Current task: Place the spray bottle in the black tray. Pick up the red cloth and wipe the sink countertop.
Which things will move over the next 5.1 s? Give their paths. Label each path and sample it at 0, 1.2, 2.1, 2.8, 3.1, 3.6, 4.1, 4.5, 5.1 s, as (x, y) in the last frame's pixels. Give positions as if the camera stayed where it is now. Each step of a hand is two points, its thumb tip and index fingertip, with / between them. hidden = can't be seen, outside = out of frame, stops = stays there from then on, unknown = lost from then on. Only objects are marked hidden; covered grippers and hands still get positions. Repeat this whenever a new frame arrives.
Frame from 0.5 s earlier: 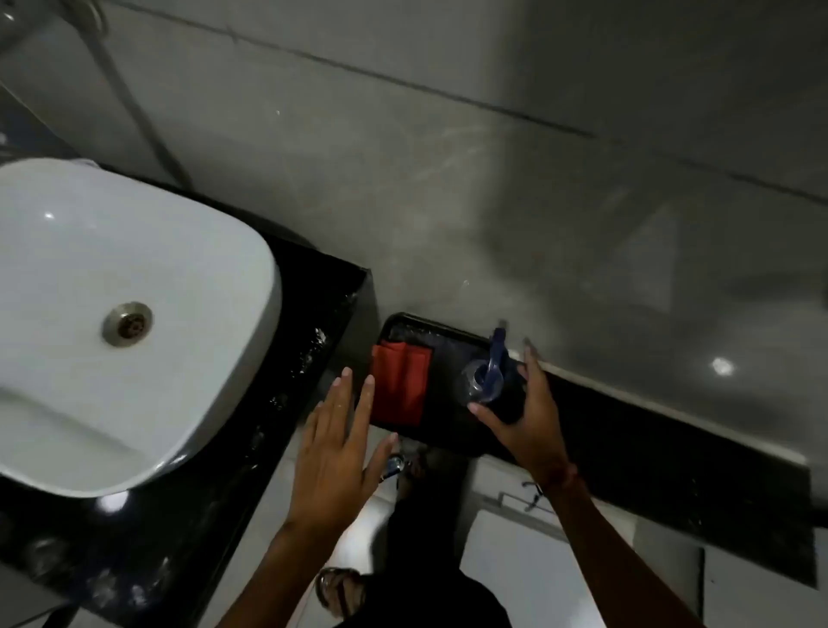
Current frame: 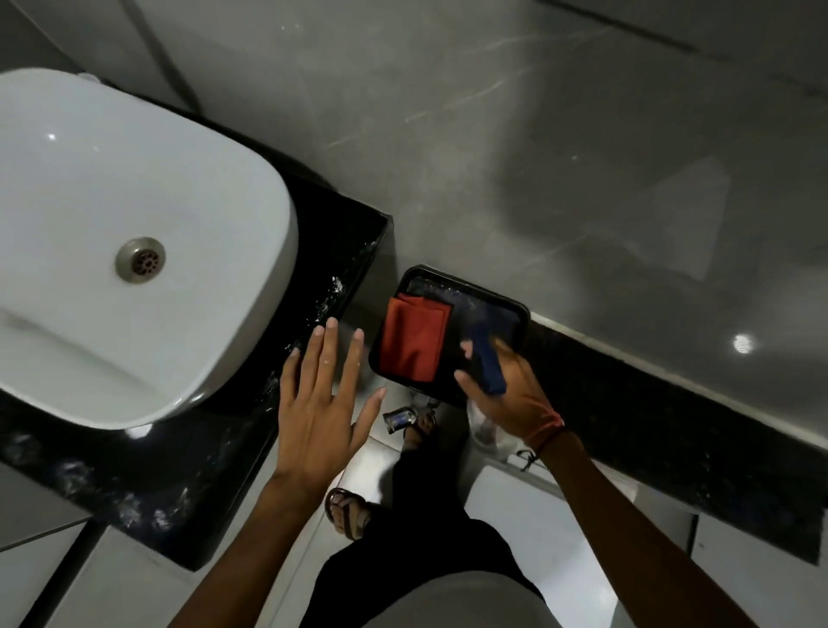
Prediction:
clear spray bottle with blue trigger: (489, 388) (505, 334) stops
folded red cloth: (414, 338) (418, 334) (372, 319) (386, 250) (352, 225) (274, 376) (329, 279) (204, 464) (193, 481)
left hand: (375, 388)/(350, 332) (401, 345)/(396, 301) (386, 314)/(385, 304) (122, 348)/(85, 279) (112, 365)/(105, 315) (113, 370)/(114, 306) (107, 371)/(104, 300) (110, 374)/(87, 301) (232, 487)/(190, 452)
right hand: (456, 373)/(465, 349) (476, 338)/(517, 291) (473, 336)/(444, 346) (394, 225)/(402, 203) (332, 245)/(328, 212) (251, 404)/(247, 373) (311, 295)/(309, 267) (189, 512)/(184, 469) (29, 345)/(66, 322)

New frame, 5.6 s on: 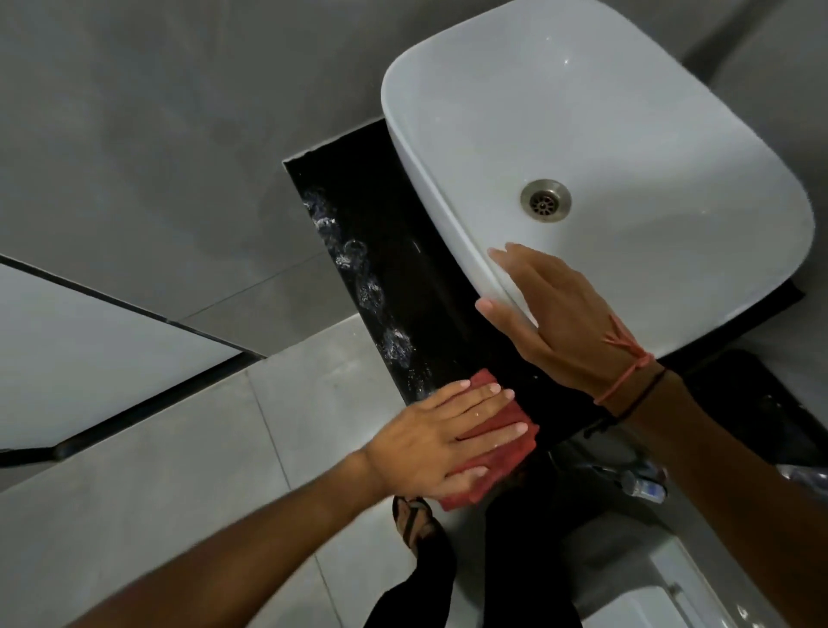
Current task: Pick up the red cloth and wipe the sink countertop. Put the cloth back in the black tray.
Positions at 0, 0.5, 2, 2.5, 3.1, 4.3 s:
folded red cloth: (489, 438) (338, 188) (369, 302) (404, 313) (404, 378) (628, 411)
left hand: (485, 463)/(517, 419) (333, 193)/(340, 161) (384, 305)/(343, 272) (404, 352)/(420, 296) (424, 379)/(371, 357) (627, 430)/(592, 381)
right hand: (484, 300)/(496, 256) (488, 281)/(502, 246) (478, 295)/(495, 254) (487, 302)/(500, 262) (486, 294)/(502, 254) (648, 424)/(655, 415)

